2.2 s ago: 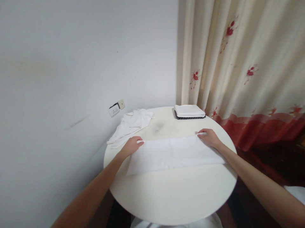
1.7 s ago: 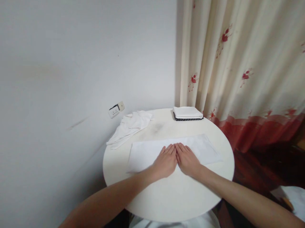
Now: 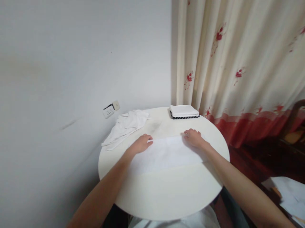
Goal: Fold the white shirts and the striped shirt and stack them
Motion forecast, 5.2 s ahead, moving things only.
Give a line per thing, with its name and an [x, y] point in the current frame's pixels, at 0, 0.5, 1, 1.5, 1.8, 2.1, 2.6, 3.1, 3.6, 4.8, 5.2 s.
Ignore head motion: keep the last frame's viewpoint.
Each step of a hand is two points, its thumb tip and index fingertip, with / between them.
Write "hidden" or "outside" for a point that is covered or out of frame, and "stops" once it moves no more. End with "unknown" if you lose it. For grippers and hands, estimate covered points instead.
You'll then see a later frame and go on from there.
left hand: [152, 141]/[153, 140] [138, 142]/[135, 143] [139, 141]/[138, 142] [139, 141]/[138, 139] [167, 145]/[168, 137] [170, 148]/[170, 140] [169, 148]/[169, 140] [168, 148]/[169, 139] [173, 148]/[174, 140] [170, 150]/[171, 141] [158, 160]/[158, 148]
right hand: [187, 136]/[185, 134] [198, 132]/[199, 134] [200, 131]/[201, 132] [200, 132]/[202, 131] [177, 135]/[175, 130] [173, 143]/[174, 136] [201, 130]/[203, 127] [174, 145]/[173, 137] [174, 145]/[173, 138] [177, 147]/[174, 137] [184, 156]/[183, 145]

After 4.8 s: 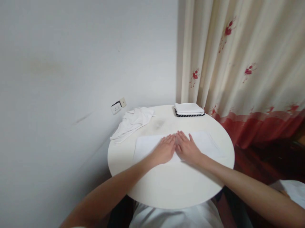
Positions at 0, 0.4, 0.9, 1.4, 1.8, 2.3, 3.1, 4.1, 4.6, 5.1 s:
white shirt: [177, 148] [177, 148] [177, 148] [177, 148] [176, 146] [169, 143] [183, 144] [185, 138] [188, 142] [189, 145]
left hand: [173, 146]/[174, 137] [162, 155]/[162, 144] [134, 153]/[133, 146] [138, 147]/[139, 145] [141, 147]/[141, 141] [138, 138]/[139, 128] [183, 144]/[183, 128] [166, 146]/[176, 134] [164, 150]/[179, 141] [168, 153]/[181, 148]
right hand: [180, 144]/[178, 134] [187, 152]/[186, 142] [202, 148]/[200, 139] [170, 157]/[168, 145] [172, 157]/[172, 145] [161, 153]/[164, 143] [185, 136]/[181, 133] [187, 126]/[185, 124] [200, 137]/[197, 133] [202, 142]/[200, 137]

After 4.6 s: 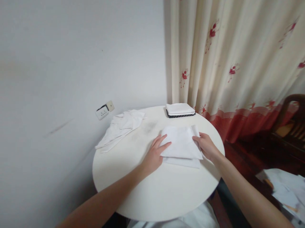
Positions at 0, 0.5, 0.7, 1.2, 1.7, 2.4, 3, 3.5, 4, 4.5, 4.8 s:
left hand: [156, 155]/[171, 144] [161, 157]/[173, 152] [160, 157]/[172, 149] [161, 157]/[174, 153] [172, 149]/[179, 145] [160, 130]/[161, 127] [157, 158]/[170, 149] [169, 150]/[172, 140] [170, 142]/[167, 134] [172, 153]/[177, 146] [171, 156]/[178, 151]
right hand: [191, 139]/[188, 135] [194, 142]/[192, 138] [193, 142]/[192, 139] [196, 137]/[198, 129] [179, 145]/[183, 136] [179, 145]/[183, 136] [180, 145]/[181, 136] [179, 145]/[181, 137] [180, 145]/[182, 137] [180, 145]/[182, 137] [190, 144]/[188, 137]

